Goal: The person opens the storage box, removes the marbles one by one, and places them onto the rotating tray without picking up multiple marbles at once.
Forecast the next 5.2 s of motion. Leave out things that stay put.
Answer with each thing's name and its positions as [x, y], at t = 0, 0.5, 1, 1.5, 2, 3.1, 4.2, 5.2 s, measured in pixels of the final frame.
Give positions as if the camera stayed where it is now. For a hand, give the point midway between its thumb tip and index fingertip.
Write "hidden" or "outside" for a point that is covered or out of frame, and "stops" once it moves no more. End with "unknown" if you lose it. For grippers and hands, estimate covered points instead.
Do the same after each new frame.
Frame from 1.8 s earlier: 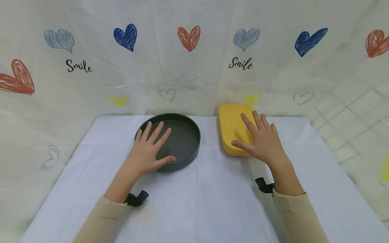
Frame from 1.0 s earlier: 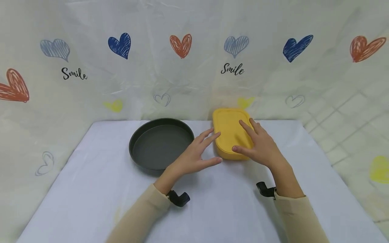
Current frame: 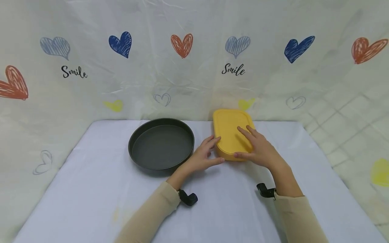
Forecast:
yellow plastic box lid: [233, 132] [234, 132] [234, 132] [234, 132] [235, 132] [236, 131] [247, 117] [274, 115]
right hand: [242, 142] [244, 145] [244, 149] [245, 149] [246, 150] [250, 149] [270, 128] [300, 122]

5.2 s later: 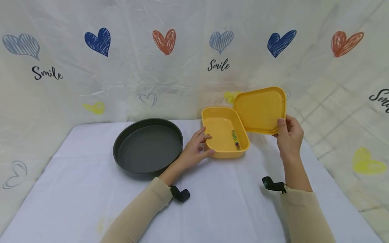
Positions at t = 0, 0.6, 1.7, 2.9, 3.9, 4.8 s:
yellow plastic box lid: [260, 111] [272, 115] hidden [261, 135] stops
left hand: [218, 145] [218, 145] [218, 144] [210, 146] [141, 165] [137, 174]
right hand: [285, 116] [294, 119] unknown

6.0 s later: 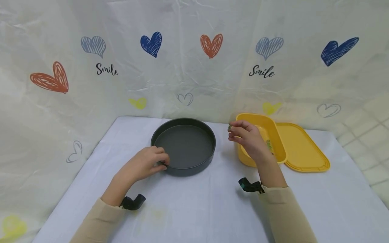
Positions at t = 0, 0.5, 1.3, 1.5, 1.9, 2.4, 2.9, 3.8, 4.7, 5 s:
green glass marble: [229, 129] [210, 120] [183, 140] [181, 146] [177, 139] [170, 128] stops
right hand: [236, 126] [216, 119] [188, 140] [187, 147] [187, 152] [190, 144] [236, 130] [268, 150] unknown

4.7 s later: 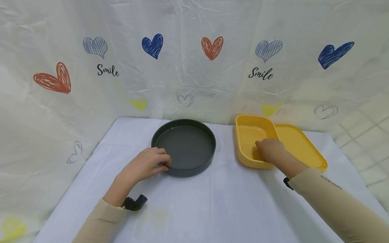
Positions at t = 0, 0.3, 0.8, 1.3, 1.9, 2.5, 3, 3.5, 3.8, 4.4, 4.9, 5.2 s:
yellow-green glass marble: hidden hidden hidden [215, 132] [195, 128] [189, 137] [183, 145] hidden hidden hidden hidden [174, 129]

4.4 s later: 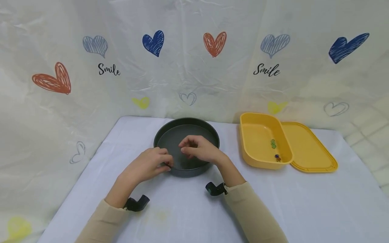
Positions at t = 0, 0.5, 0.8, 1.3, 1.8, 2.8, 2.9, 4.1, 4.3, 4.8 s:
blue glass marble: [277, 156] [277, 156] [277, 156] [277, 156] [277, 156] hidden hidden [248, 135] [243, 134] [226, 136]
right hand: [187, 149] [242, 125] [265, 124] [273, 133] [275, 149] [276, 152] [276, 152] [254, 133] [249, 131] [231, 133]

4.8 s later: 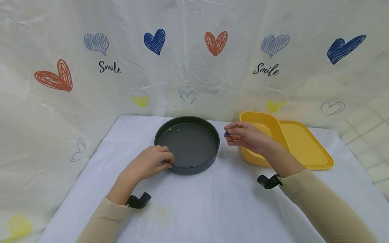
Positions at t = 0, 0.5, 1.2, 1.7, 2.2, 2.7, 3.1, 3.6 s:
blue glass marble: [227, 134] [210, 141] [192, 146] [176, 142] [161, 137] stops
right hand: [232, 131] [215, 138] [196, 146] [193, 155] [194, 157] [200, 146] [218, 137] [248, 136]

